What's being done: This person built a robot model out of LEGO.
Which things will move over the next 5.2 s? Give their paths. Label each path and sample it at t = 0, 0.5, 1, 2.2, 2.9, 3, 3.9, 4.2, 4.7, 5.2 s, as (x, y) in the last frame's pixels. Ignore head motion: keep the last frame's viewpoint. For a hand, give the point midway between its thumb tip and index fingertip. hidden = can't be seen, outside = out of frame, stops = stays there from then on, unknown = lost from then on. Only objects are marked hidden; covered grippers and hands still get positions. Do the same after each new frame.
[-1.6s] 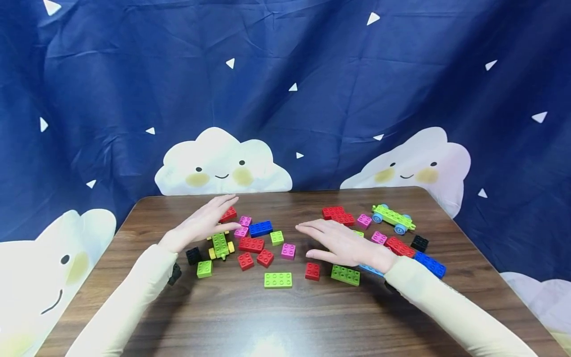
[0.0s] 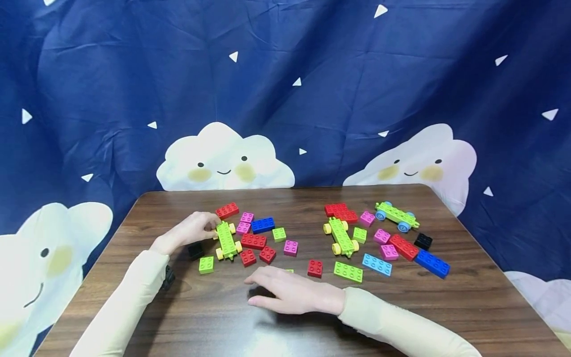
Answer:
green car base with yellow wheels: (226, 240) (227, 244) (227, 249) (229, 267) (243, 275) (245, 274) (263, 269) stops
red square brick: (248, 257) (248, 257) (248, 257) hidden (260, 256) (261, 256) hidden hidden (281, 257) (281, 257)
red square brick: (268, 255) (268, 255) (268, 255) (270, 253) (274, 252) (276, 252) (293, 248) stops
pink square brick: (291, 248) (291, 248) (291, 248) (291, 248) (291, 248) (291, 248) (302, 242) stops
left hand: (227, 230) (227, 234) (225, 240) (232, 254) (244, 260) (246, 260) (261, 257) stops
right hand: (254, 290) (245, 290) (243, 283) (248, 281) (263, 281) (266, 282) (280, 279) (281, 280) (292, 273) (297, 273)

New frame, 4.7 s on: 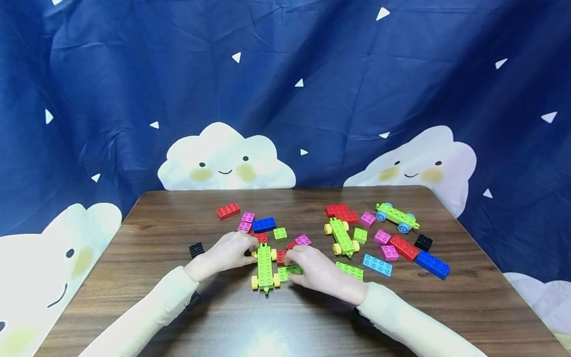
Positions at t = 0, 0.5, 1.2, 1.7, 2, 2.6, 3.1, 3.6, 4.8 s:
green car base with yellow wheels: (265, 268) (265, 268) (265, 268) (268, 271) (270, 271) (282, 272) (285, 272) stops
flat lime green plate: (290, 272) (291, 272) (291, 266) (296, 251) (300, 246) (304, 241) (305, 242) (299, 239) hidden
red square brick: (281, 257) (281, 257) (284, 252) (283, 238) stops
red square brick: (293, 246) (293, 246) (294, 244) (297, 236) hidden hidden hidden (308, 228) (308, 228)
pink square brick: (303, 241) (303, 241) (306, 239) hidden hidden hidden hidden (320, 228) (320, 228)
left hand: (261, 257) (262, 257) (262, 258) (264, 259) (267, 260) (277, 260) (281, 260) (282, 260) (267, 239)
right hand: (293, 272) (298, 273) (300, 267) (301, 251) (306, 245) (310, 240) (309, 242) (301, 258) (301, 258)

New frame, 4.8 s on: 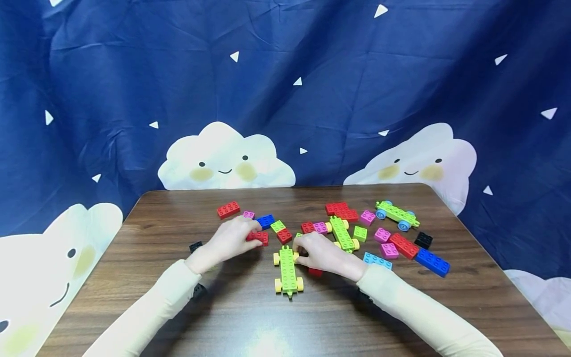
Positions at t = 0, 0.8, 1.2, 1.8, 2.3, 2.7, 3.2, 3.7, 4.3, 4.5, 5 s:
pink square brick: (244, 226) (244, 226) (244, 226) (243, 228) (240, 227) (247, 226) (273, 242) (284, 250) stops
left hand: (267, 238) (248, 228) (248, 227) (248, 230) (245, 227) (252, 228) (279, 245) (289, 252) (292, 255) stops

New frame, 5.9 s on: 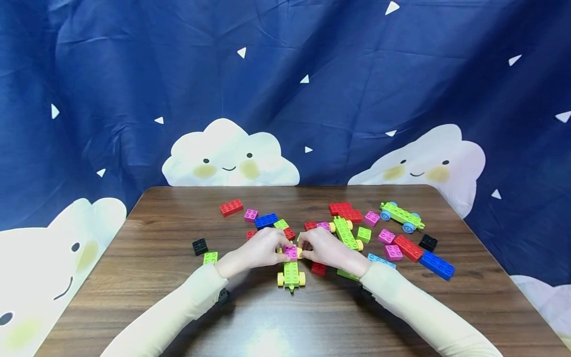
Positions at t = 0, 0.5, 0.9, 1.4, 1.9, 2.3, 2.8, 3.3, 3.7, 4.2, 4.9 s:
right hand: (305, 252) (307, 252) (307, 252) (306, 252) (306, 251) (306, 251) (306, 250) (306, 250) (305, 250) (327, 240) (349, 268)

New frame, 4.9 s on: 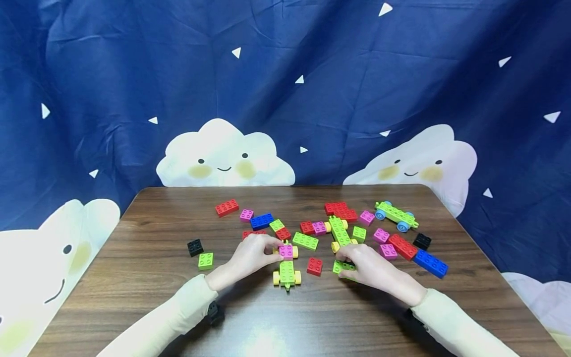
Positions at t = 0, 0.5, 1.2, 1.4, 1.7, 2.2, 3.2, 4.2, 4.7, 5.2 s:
flat lime green plate: (345, 270) (345, 268) (321, 254) (310, 251) (299, 251) (293, 254) (290, 257) stops
right hand: (344, 267) (345, 269) (322, 252) (311, 250) (299, 250) (293, 250) stops

